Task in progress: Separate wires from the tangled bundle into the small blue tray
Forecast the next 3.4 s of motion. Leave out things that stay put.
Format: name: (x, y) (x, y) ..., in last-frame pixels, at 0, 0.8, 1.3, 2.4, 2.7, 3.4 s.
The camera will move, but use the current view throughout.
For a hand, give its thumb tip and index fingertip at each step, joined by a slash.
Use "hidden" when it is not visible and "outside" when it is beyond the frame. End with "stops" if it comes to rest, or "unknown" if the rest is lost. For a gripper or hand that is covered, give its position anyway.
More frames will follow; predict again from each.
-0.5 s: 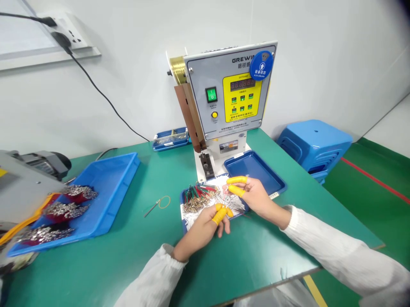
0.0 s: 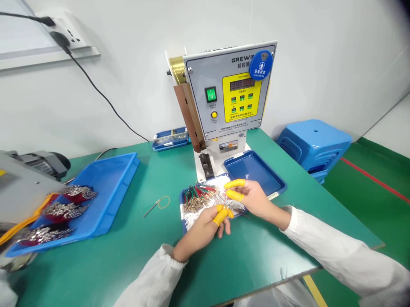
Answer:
right hand: (226, 196)/(225, 189) (224, 201)/(222, 198) (223, 208)/(223, 205) (225, 202)/(226, 197) (225, 205)/(223, 188) (226, 195)/(224, 181)

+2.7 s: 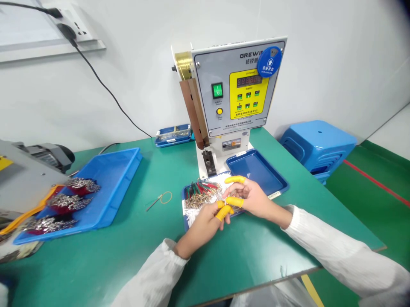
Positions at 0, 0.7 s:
right hand: (227, 202)/(226, 186) (228, 192)/(226, 179)

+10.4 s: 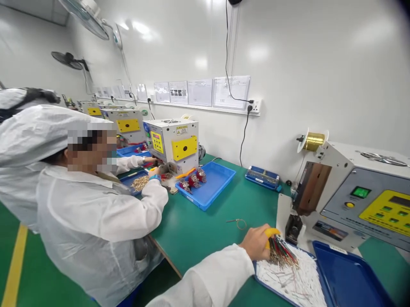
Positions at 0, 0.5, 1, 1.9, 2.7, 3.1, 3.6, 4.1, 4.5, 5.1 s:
black smartphone: hidden hidden hidden (300, 295) outside outside outside outside outside outside
left hand: (269, 248)/(276, 236) (268, 246)/(279, 239) (268, 242)/(279, 241) (294, 248)/(314, 269) (302, 262)/(337, 300) (304, 264)/(339, 302) (310, 271)/(340, 297) (308, 267)/(335, 286) (313, 277)/(329, 283) (311, 274)/(332, 293)

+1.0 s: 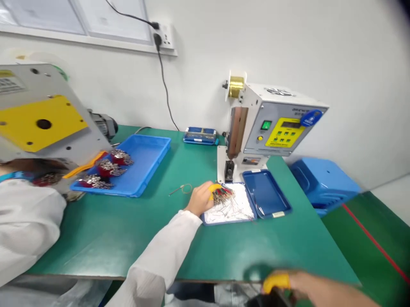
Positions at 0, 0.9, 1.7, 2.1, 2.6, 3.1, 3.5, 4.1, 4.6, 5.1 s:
black smartphone: hidden (234, 223) (237, 235) (238, 236) (240, 240) (248, 243) (245, 240) (243, 243) (244, 262) (261, 291)
left hand: (210, 196)/(218, 191) (227, 193)/(241, 199) (232, 202)/(254, 211) (234, 202)/(255, 212) (237, 206)/(255, 209) (236, 204)/(253, 204) (240, 208)/(249, 204) (239, 206)/(251, 210) (245, 212)/(259, 224) (247, 214)/(259, 224)

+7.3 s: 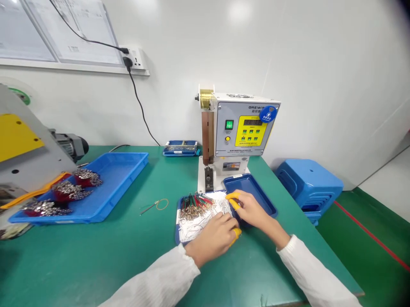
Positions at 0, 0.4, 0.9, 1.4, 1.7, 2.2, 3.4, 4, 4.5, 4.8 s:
left hand: (237, 238)/(238, 234) (225, 213)/(228, 211) (221, 208)/(220, 205) (222, 208)/(222, 206) (223, 219)/(224, 225) (223, 215)/(218, 221) (222, 222)/(216, 224) (224, 218)/(217, 222) stops
right hand: (231, 201)/(227, 199) (231, 202)/(225, 201) (220, 214)/(219, 211) (225, 208)/(225, 207) (225, 207)/(227, 209) (233, 199)/(234, 202) outside outside outside outside

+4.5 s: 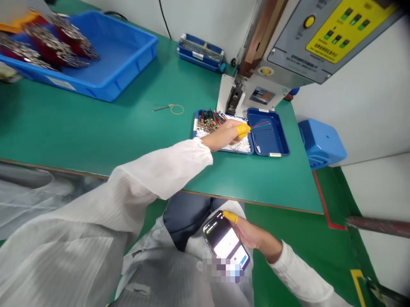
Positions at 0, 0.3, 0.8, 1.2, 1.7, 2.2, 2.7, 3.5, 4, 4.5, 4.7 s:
black smartphone: (226, 244) (233, 246) (237, 242) (236, 241) (235, 240) (226, 234) (224, 234) (231, 214) (230, 202) (230, 200) (231, 198)
thin red and green wire pair: (258, 126) (258, 127) (259, 125) (259, 126) (259, 127) (259, 127) (259, 127) (255, 118) (254, 115) (254, 115) (249, 116)
left hand: (248, 133)/(240, 136) (249, 135)/(239, 137) (249, 135)/(238, 136) (248, 135)/(238, 136) (248, 135)/(238, 136) (249, 134)/(238, 136) (250, 134)/(238, 135) (247, 128)/(235, 133) (248, 124)/(234, 133) (249, 124)/(236, 132) (242, 127)/(236, 138)
right hand: (223, 212)/(216, 223) (243, 213)/(229, 221) (244, 206)/(234, 212) (244, 202)/(231, 206) (243, 208)/(237, 204) (232, 235)/(229, 200) (231, 233)/(226, 196) (249, 173)/(231, 177) (244, 158)/(226, 164) (242, 154)/(226, 163) (237, 159)/(230, 165)

